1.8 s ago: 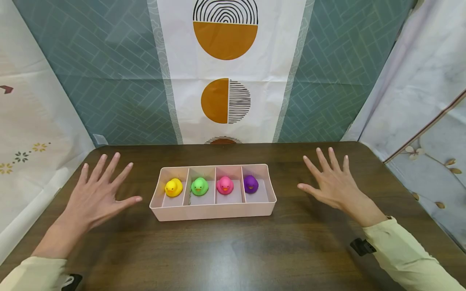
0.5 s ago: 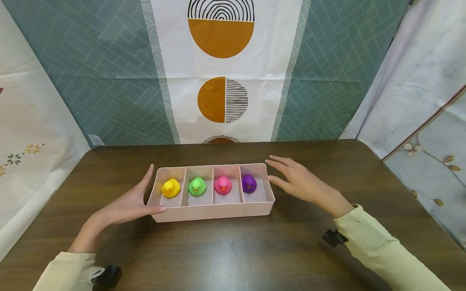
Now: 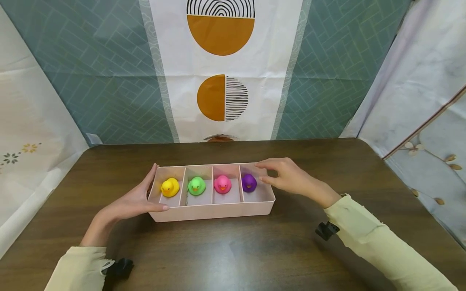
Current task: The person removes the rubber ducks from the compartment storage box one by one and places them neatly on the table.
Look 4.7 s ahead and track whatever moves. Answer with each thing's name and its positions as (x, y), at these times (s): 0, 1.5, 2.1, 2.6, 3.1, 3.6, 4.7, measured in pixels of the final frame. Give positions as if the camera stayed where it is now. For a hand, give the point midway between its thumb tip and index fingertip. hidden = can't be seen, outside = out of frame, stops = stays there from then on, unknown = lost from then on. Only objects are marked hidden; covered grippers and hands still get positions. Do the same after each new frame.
purple rubber duck: (249, 183) (248, 184) (248, 183) (248, 180) (249, 175) (256, 168) (274, 162)
right hand: (255, 173) (242, 184) (240, 183) (242, 176) (245, 171) (254, 164) (274, 157)

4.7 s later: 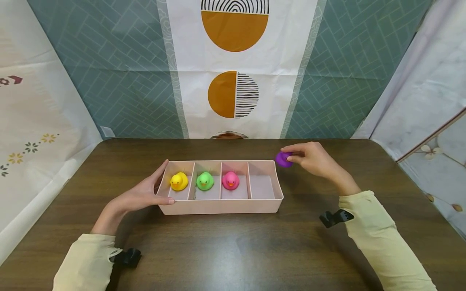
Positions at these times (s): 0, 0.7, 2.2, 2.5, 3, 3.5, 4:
purple rubber duck: (284, 160) (284, 166) (284, 170) stops
right hand: (284, 155) (283, 163) (285, 157) (281, 159) (272, 160) (259, 162) (245, 168)

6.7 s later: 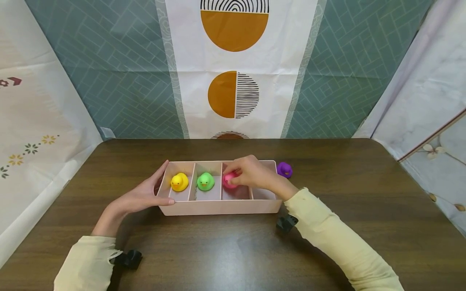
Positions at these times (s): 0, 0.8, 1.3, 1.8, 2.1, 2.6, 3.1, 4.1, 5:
pink rubber duck: (230, 180) (233, 177) (239, 175) (247, 172) (254, 170) (268, 166) (283, 162) (301, 164) (303, 171)
right hand: (224, 180) (227, 174) (234, 172) (243, 170) (250, 168) (265, 163) (281, 158) (302, 160) (301, 168)

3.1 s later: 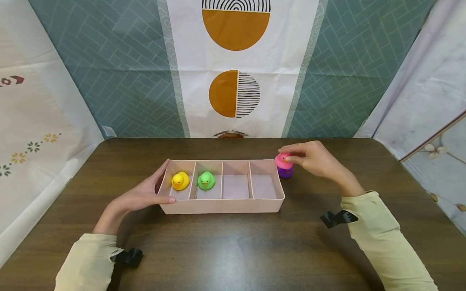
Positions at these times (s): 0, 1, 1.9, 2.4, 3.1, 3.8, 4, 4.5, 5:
pink rubber duck: (284, 161) (302, 163) (304, 171) stops
right hand: (282, 157) (302, 160) (301, 168) (300, 160) (274, 164) (243, 164) (236, 164) (219, 167) (207, 169)

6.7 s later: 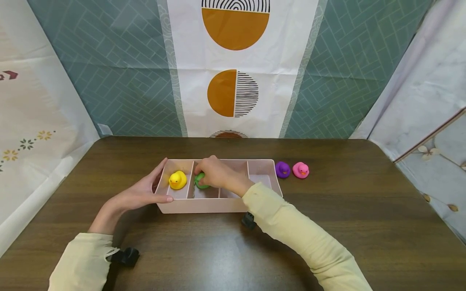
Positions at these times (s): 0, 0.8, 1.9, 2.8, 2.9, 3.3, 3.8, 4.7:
green rubber duck: (202, 181) (202, 178) (215, 172) (235, 172) (237, 172) (246, 170) (258, 167) (283, 161)
right hand: (194, 181) (193, 179) (208, 169) (228, 169) (231, 169) (240, 168) (254, 165) (279, 158)

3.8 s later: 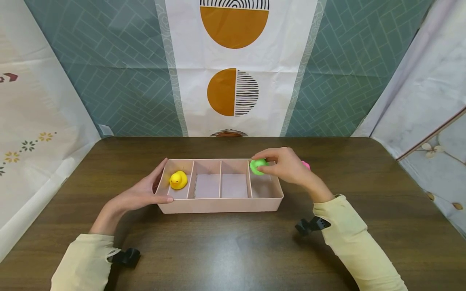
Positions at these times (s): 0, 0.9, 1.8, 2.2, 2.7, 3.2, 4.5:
green rubber duck: (258, 167) (284, 160) (305, 158) (313, 159) (320, 164) (320, 170) (319, 171)
right hand: (254, 164) (280, 157) (303, 155) (311, 155) (319, 160) (319, 168) (300, 158)

